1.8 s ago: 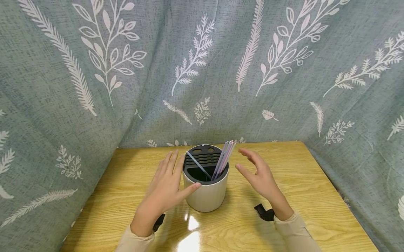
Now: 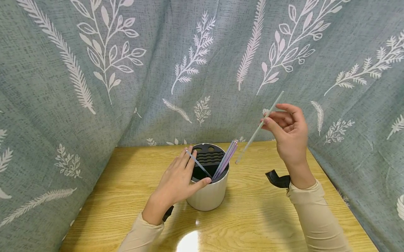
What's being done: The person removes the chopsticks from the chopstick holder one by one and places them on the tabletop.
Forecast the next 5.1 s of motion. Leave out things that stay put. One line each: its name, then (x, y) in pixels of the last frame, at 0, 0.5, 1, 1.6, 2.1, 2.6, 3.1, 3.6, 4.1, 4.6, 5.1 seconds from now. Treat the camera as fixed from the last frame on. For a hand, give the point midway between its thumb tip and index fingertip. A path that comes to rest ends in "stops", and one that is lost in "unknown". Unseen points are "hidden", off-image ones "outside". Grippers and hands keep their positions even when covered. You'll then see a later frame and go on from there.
pale green chopstick: (259, 127) (249, 161) (247, 177) (244, 181) stops
purple chopstick: hidden hidden hidden hidden hidden hidden (223, 159) (232, 152) (265, 140) (252, 168) (246, 175)
right hand: (262, 115) (242, 144) (237, 158) (238, 159) (235, 152) (225, 156) (225, 154) (236, 144) (271, 121) (245, 148) (237, 156)

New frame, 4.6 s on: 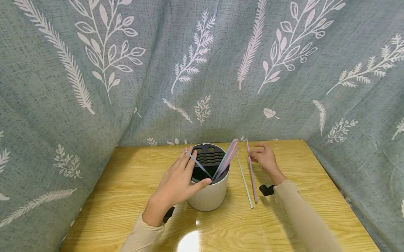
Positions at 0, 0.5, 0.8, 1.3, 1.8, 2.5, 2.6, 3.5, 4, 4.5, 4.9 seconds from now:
purple chopstick: (252, 172) (246, 178) (245, 179) (242, 182) stops
purple chopstick: hidden hidden hidden hidden hidden (222, 164) (226, 159) (255, 150) (242, 168) (245, 175) (245, 176)
right hand: (246, 147) (238, 156) (237, 157) (238, 153) (233, 155) (227, 152) (230, 148) (265, 124) (250, 144) (242, 154) (239, 157)

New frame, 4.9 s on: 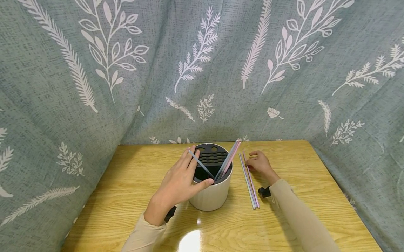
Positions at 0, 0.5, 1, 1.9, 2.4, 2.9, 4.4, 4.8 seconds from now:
pink chopstick: hidden (229, 160) (229, 160) (231, 159) (249, 146) (269, 151) (253, 180) (252, 183)
right hand: (242, 157) (242, 158) (237, 151) (230, 153) (257, 133) (271, 132) (244, 160) (241, 151)

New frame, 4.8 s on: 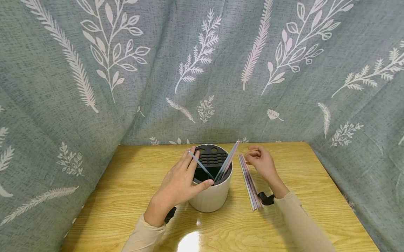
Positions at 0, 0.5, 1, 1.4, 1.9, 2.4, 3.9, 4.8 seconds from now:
pink chopstick: (229, 162) (229, 162) (230, 160) (245, 142) (270, 140) (262, 170) (254, 182) (254, 182)
right hand: (241, 152) (230, 155) (231, 151) (250, 129) (273, 123) (257, 148) (242, 148) (227, 152)

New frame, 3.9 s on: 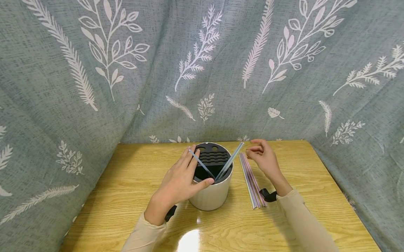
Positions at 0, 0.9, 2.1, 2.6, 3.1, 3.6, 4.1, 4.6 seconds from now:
light blue chopstick: (229, 162) (228, 161) (266, 155) (264, 168) (258, 175) (257, 179) stops
right hand: (242, 146) (227, 151) (267, 133) (257, 145) (248, 153) (246, 157) (247, 147) (230, 147)

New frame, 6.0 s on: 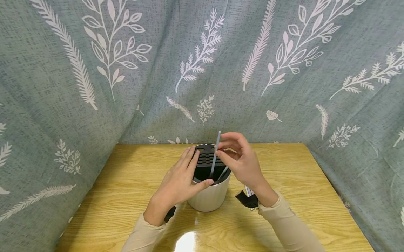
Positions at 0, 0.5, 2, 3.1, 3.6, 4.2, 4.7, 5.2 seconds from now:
light blue chopstick: (215, 155) (270, 140) (258, 179) (262, 183) (262, 183) (262, 183) (262, 183) hidden
pale green chopstick: (225, 171) (225, 171) (225, 171) (225, 171) (231, 160) (257, 138) (257, 157) (243, 177)
right hand: (214, 145) (278, 126) (246, 159) (237, 152) (228, 156) (260, 129) (255, 137) (235, 156)

